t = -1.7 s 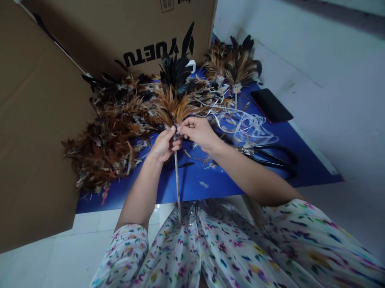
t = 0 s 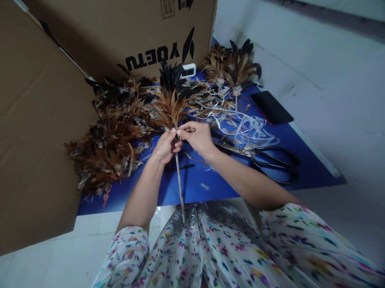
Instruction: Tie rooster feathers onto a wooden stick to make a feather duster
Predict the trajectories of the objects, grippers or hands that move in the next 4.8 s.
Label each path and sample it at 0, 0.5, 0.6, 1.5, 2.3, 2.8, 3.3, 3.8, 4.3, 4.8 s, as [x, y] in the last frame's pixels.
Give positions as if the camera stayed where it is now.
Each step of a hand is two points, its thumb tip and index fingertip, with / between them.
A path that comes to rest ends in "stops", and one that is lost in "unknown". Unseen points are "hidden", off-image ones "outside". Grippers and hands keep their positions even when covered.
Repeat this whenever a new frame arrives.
feather duster on wooden stick: [174, 120] [174, 120] [176, 120] [157, 116] [141, 114] [142, 114] [155, 116] [158, 117] [157, 118] [161, 119]
small brown feather tuft: hidden hidden hidden hidden hidden [171, 112] [202, 124] [188, 113] [189, 105] [177, 109]
left hand: [178, 127]/[180, 134] [179, 126]/[179, 135] [180, 126]/[179, 135] [160, 121]/[164, 126] [141, 121]/[149, 122] [144, 122]/[151, 123] [156, 124]/[162, 125] [157, 123]/[163, 124] [152, 123]/[159, 121] [156, 123]/[156, 136]
right hand: [177, 131]/[178, 131] [175, 132]/[179, 131] [175, 132]/[181, 130] [192, 136]/[194, 135] [158, 122]/[158, 121] [171, 111]/[174, 116] [196, 118]/[195, 119] [186, 124]/[190, 111] [181, 117]/[186, 115] [173, 118]/[180, 120]

